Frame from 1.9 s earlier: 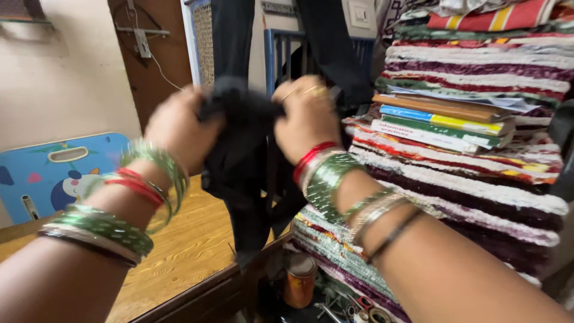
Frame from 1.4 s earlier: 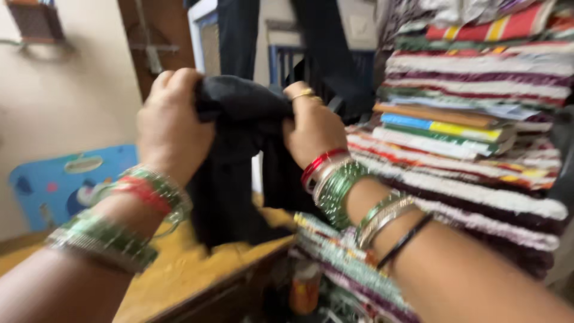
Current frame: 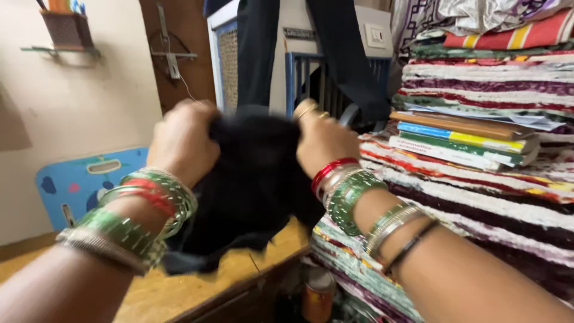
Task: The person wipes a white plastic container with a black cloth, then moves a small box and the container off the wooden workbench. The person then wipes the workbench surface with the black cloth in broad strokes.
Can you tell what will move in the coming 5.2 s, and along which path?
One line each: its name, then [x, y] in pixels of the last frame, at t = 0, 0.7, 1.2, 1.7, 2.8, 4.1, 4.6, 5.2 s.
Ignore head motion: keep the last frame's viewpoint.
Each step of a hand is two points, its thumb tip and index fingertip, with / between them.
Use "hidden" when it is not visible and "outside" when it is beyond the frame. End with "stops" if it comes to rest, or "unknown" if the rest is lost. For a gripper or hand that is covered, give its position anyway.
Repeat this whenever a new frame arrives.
black cloth: [247, 184] [231, 220] [176, 173] [157, 174] [189, 144] outside outside outside
left hand: [210, 144]/[216, 122] [183, 142]/[190, 129] [147, 99]/[160, 77] [36, 119]/[57, 98] [117, 163]/[125, 144] outside outside outside
right hand: [306, 135]/[299, 124] [277, 152]/[269, 133] [179, 199]/[181, 145] [186, 157]/[189, 137] [247, 147]/[234, 136] outside/[22, 195] [57, 262]/[84, 228] [85, 284]/[114, 259]

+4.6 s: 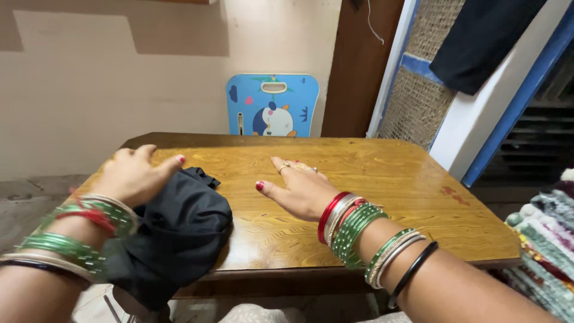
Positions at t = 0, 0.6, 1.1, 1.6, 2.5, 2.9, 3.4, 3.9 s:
black cloth: [170, 233] [138, 227] [137, 240] [233, 217] [245, 207] [121, 208] [120, 220] [129, 169]
left hand: [182, 163]/[156, 153] [186, 214]/[166, 190] [205, 222]/[172, 195] [273, 205]/[255, 180] [282, 195]/[263, 172] [170, 190]/[140, 174] [170, 203]/[136, 184] [173, 153]/[145, 141]
right hand: [260, 184]/[279, 155] [267, 208]/[286, 191] [266, 202]/[289, 181] [288, 191]/[309, 171] [284, 190]/[303, 171] [279, 192]/[300, 176] [252, 183]/[272, 166] [251, 174]/[272, 158]

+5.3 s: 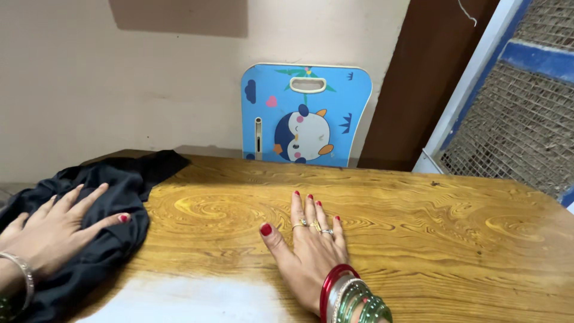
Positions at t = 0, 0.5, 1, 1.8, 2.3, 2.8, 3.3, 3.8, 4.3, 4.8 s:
black cloth: [76, 229] [243, 203] [115, 203] [51, 245] outside outside outside outside [165, 226] [331, 205]
left hand: [85, 230]/[123, 210] [294, 195]/[273, 164] [174, 186]/[139, 165] [122, 222]/[86, 189] outside/[292, 256] outside/[294, 298] outside outside/[519, 309] [168, 263]/[201, 236] [385, 197]/[349, 166]
right hand: [265, 226]/[305, 191] [271, 220]/[309, 187] [271, 219]/[312, 186] [276, 210]/[311, 179] [356, 218]/[351, 185] [450, 309]/[449, 254] outside/[521, 284] outside/[573, 286] [513, 293]/[532, 260] [518, 278]/[540, 248]

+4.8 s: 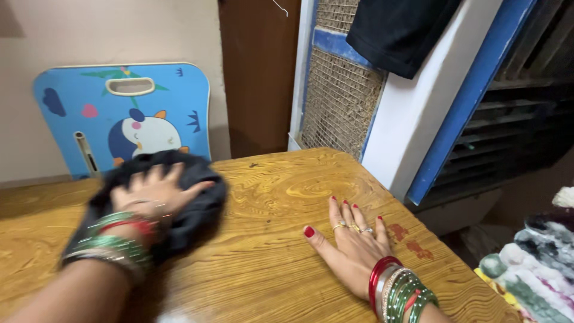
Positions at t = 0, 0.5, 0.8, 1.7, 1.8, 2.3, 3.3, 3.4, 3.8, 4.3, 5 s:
black cloth: [152, 208] [305, 232] [157, 221] [327, 211] [333, 219] outside outside outside outside outside [308, 242]
left hand: [207, 186]/[176, 163] [347, 242]/[338, 200] [207, 214]/[193, 178] [378, 229]/[378, 189] [393, 235]/[389, 194] outside outside/[329, 315] outside/[356, 301] outside/[225, 302] [96, 310]/[67, 261] [358, 244]/[342, 206]
right hand: [308, 231]/[337, 199] [343, 214]/[368, 184] [338, 216]/[366, 184] [375, 207]/[391, 181] [389, 211]/[406, 184] [503, 222]/[462, 206] [412, 276]/[404, 237] [416, 275]/[405, 237] [395, 281]/[405, 237] [382, 278]/[401, 233] [373, 285]/[402, 240]

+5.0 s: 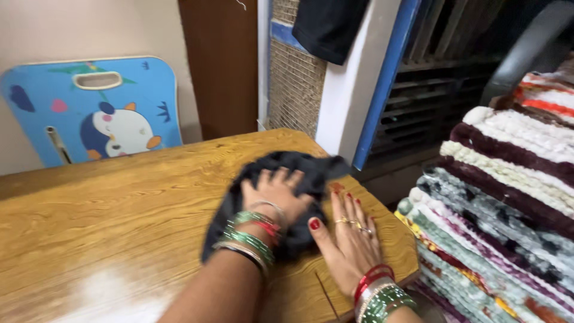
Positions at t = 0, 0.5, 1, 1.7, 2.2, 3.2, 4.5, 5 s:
black cloth: [269, 202] [72, 212] outside outside [106, 240] outside outside outside
left hand: [308, 198]/[296, 172] [115, 201]/[98, 179] outside outside [146, 220]/[142, 189] outside outside outside/[71, 284]
right hand: [315, 222]/[341, 191] [312, 219]/[338, 189] [299, 222]/[331, 188] [88, 229]/[143, 189] [111, 208]/[161, 172] [116, 215]/[161, 174] [171, 248]/[205, 203] [160, 245]/[196, 199]

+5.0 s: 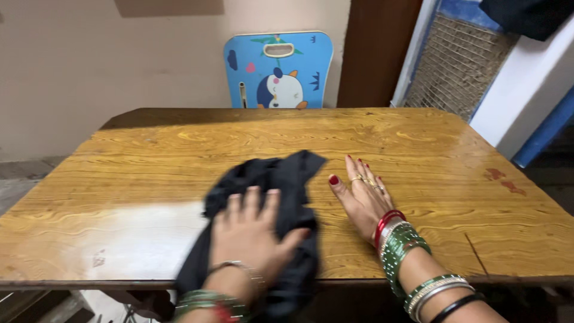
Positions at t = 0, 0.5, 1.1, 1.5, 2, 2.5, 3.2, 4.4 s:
black cloth: [256, 229] [155, 197] [301, 183] [192, 137] [112, 160] [177, 131] [303, 168] [454, 144]
left hand: [297, 232]/[269, 189] [201, 187]/[174, 159] [327, 178]/[319, 150] [220, 128]/[201, 116] [141, 145]/[114, 134] [209, 120]/[186, 109] [261, 113]/[262, 107] [295, 127]/[274, 113]
right hand: [332, 179]/[352, 154] [334, 181]/[358, 155] [311, 170]/[335, 143] [247, 134]/[273, 119] [241, 138]/[268, 122] [235, 130]/[264, 116] [289, 133]/[313, 114] [436, 138]/[448, 122]

